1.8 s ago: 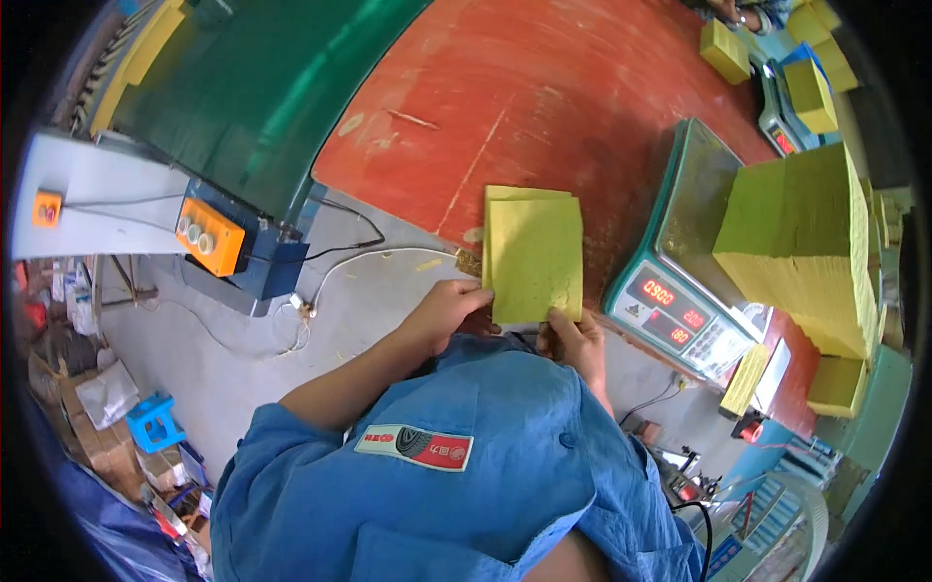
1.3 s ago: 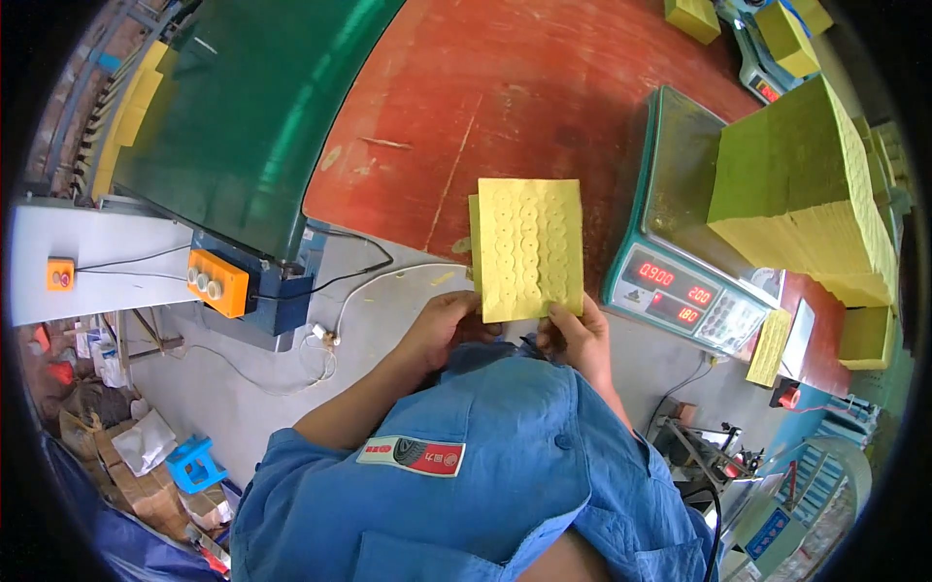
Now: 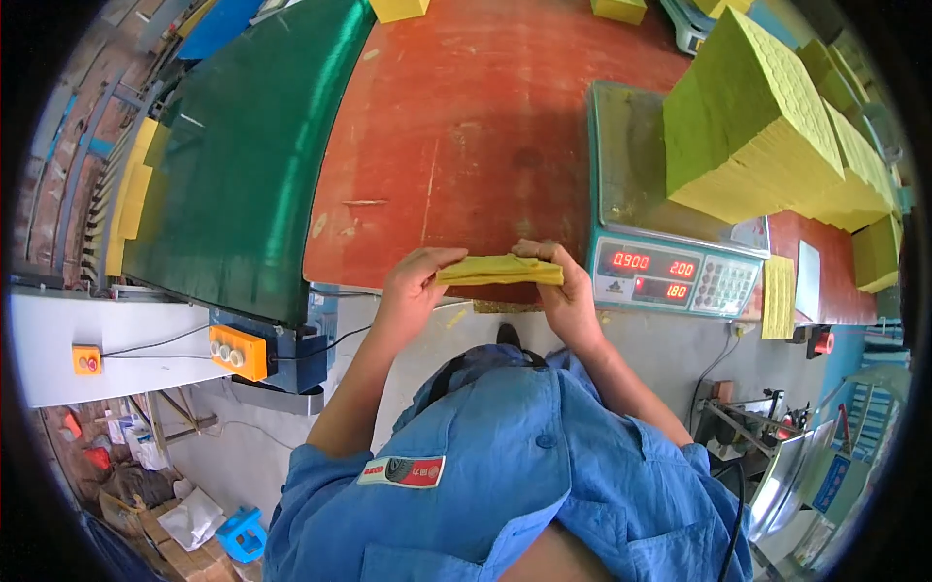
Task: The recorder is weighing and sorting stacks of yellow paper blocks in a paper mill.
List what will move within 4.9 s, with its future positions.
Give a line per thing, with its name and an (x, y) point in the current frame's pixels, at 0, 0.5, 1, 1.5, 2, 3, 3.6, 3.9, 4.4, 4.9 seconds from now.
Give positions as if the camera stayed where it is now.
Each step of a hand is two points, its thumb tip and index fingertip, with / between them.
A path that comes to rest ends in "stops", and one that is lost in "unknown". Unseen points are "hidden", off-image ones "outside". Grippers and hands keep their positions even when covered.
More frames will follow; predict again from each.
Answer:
thin bundle of yellow paper sheets: (498, 271) (487, 293) (677, 340) (782, 311) (778, 297) (812, 293) (788, 294) (801, 293) (772, 281) (772, 281)
left hand: (453, 279)/(460, 259) (438, 281)/(450, 275) (657, 330)/(662, 322) (757, 312)/(752, 312) (750, 297)/(744, 303) (759, 275)/(769, 241) (749, 272)/(752, 269) (782, 270)/(787, 244) (724, 361)/(720, 361) (672, 285)/(670, 275)
right hand: (536, 268)/(523, 254) (531, 310)/(531, 265) (745, 350)/(742, 343) (786, 337)/(779, 328) (782, 325)/(778, 319) (801, 334)/(808, 327) (797, 325)/(802, 311) (795, 329)/(793, 319) (766, 324)/(757, 327) (781, 287)/(769, 278)

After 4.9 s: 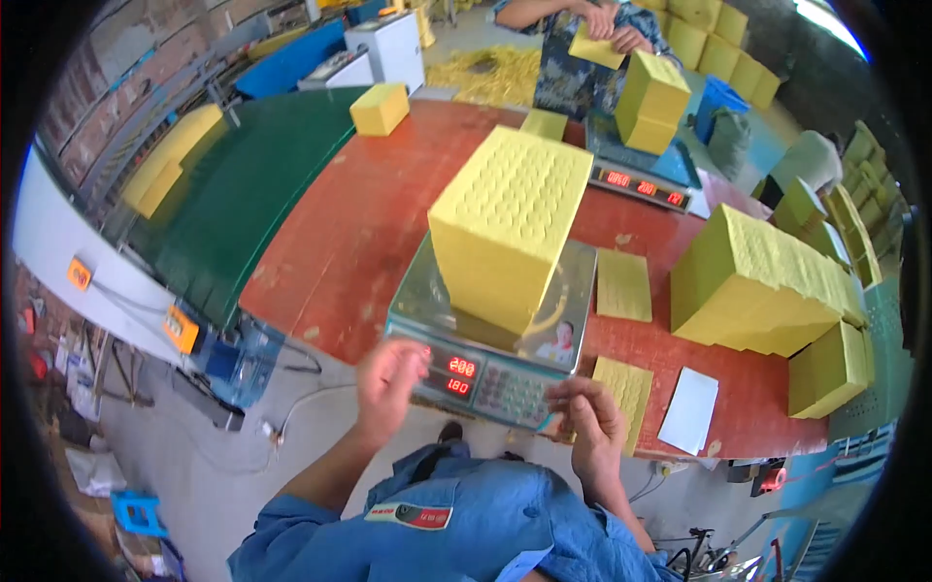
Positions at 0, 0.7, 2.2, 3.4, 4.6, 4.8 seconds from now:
tall stack of yellow paper: (507, 226) (528, 275) (788, 381) (822, 370) hidden hidden
left hand: (424, 365)/(432, 360) (503, 286)/(534, 280) (803, 364)/(786, 375) (800, 404)/(794, 395) (193, 346)/(176, 326) (198, 341)/(185, 324)
right hand: (577, 399)/(566, 388) (571, 347)/(571, 322) (784, 402)/(774, 394) (799, 435)/(791, 437) (210, 376)/(201, 350) (205, 357)/(195, 331)

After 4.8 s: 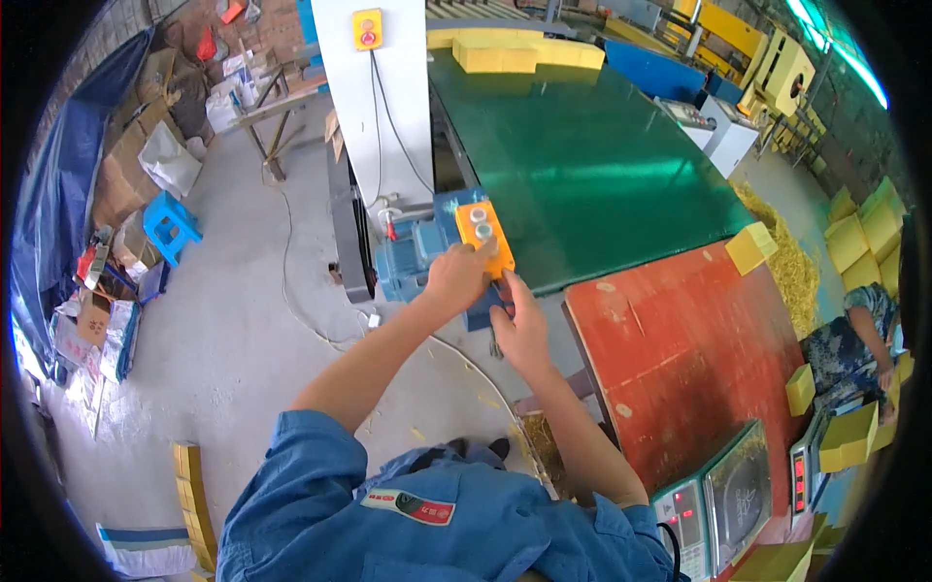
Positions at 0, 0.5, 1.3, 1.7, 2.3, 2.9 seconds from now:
left hand: (486, 276)/(488, 243) (479, 285)/(485, 254) (474, 268)/(490, 246) (468, 265)/(487, 241) (479, 258)/(491, 244) (489, 265)/(497, 251)
right hand: (495, 312)/(508, 275) (494, 315)/(502, 282) (533, 474)/(535, 461) (533, 511)/(537, 499) (537, 501)/(542, 488) (452, 493)/(458, 481)

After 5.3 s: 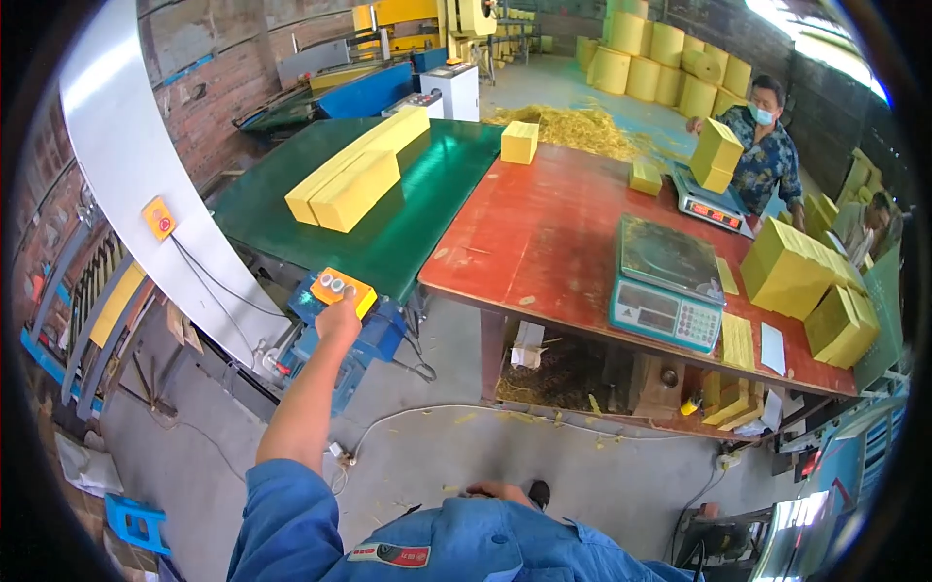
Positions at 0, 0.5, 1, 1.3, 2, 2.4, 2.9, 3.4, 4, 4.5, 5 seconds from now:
yellow paper block: (339, 204) (339, 204) (339, 204) (339, 204) (339, 204) (339, 204) (339, 204) (339, 204) (339, 204) (339, 204) (496, 278)
left hand: (348, 315)/(349, 291) (344, 317)/(346, 291) (342, 319)/(342, 294) (332, 323)/(334, 299) (336, 321)/(336, 293) (335, 322)/(335, 294) (335, 325)/(335, 297) (336, 325)/(330, 297) (335, 326)/(332, 296) (442, 241)/(444, 219) (513, 242)/(506, 224)

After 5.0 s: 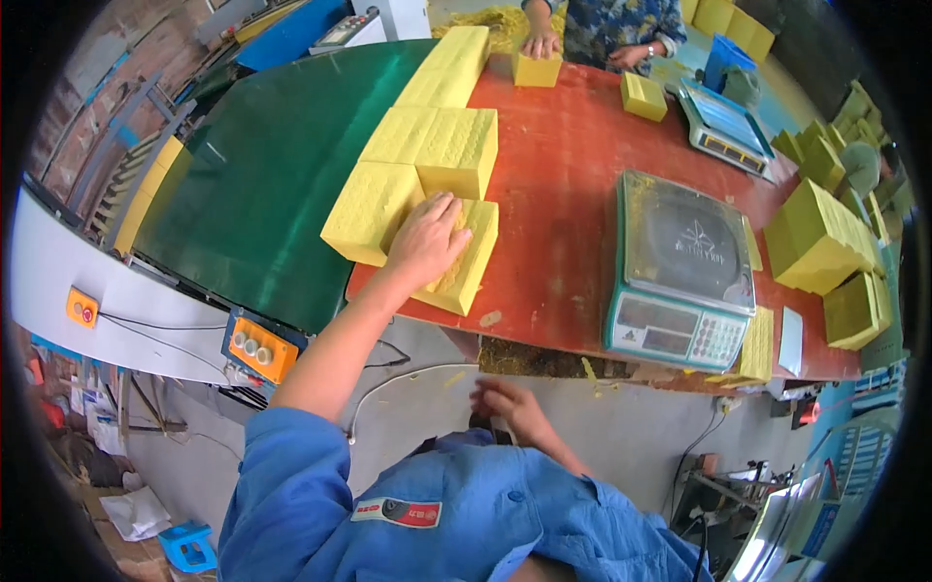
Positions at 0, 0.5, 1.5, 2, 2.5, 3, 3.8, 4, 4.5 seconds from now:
yellow paper block: (453, 258) (495, 318) (732, 227) (717, 247) stops
yellow paper block: (460, 150) (460, 150) (460, 150) (458, 162) (541, 281) (517, 334) (541, 360) (653, 311) (755, 185)
left hand: (463, 231)/(451, 200) (468, 311)/(461, 270) (635, 247)/(644, 255) (490, 158)/(451, 125) (504, 317)/(536, 291) (452, 338)/(482, 331) (487, 368)/(506, 346) (595, 322)/(599, 292) (758, 151)/(733, 156)
right hand: (487, 396)/(478, 385) (509, 356)/(486, 345) (730, 252)/(728, 220) (738, 280)/(739, 238) (550, 259)/(553, 224) (531, 339)/(558, 303) (600, 371)/(583, 329) (703, 342)/(685, 290) (787, 209)/(761, 201)

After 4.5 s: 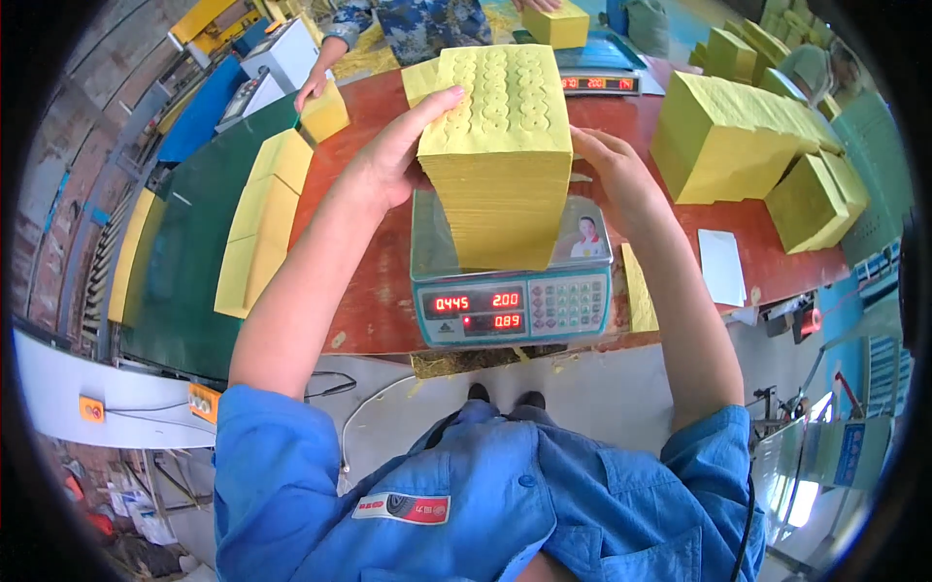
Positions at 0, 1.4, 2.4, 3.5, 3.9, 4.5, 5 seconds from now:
thin bundle of yellow paper sheets: (638, 288) (638, 288) (652, 281) (654, 270) stops
yellow paper block: (497, 124) (455, 136) stops
few embossed yellow paper sheets: hidden hidden hidden (653, 317) (663, 350) (658, 330) (658, 324)
left hand: (457, 89)/(477, 103) (433, 289)/(425, 243) (648, 321)/(648, 316) (624, 344)/(627, 351) (642, 369)/(633, 384) (627, 354)/(621, 360) (622, 338)/(622, 333)
right hand: (572, 124)/(551, 131) (571, 277)/(553, 239) (684, 343)/(671, 336) (676, 346)/(666, 337) (688, 371)/(677, 372) (679, 369)/(670, 363) (686, 360)/(679, 357)

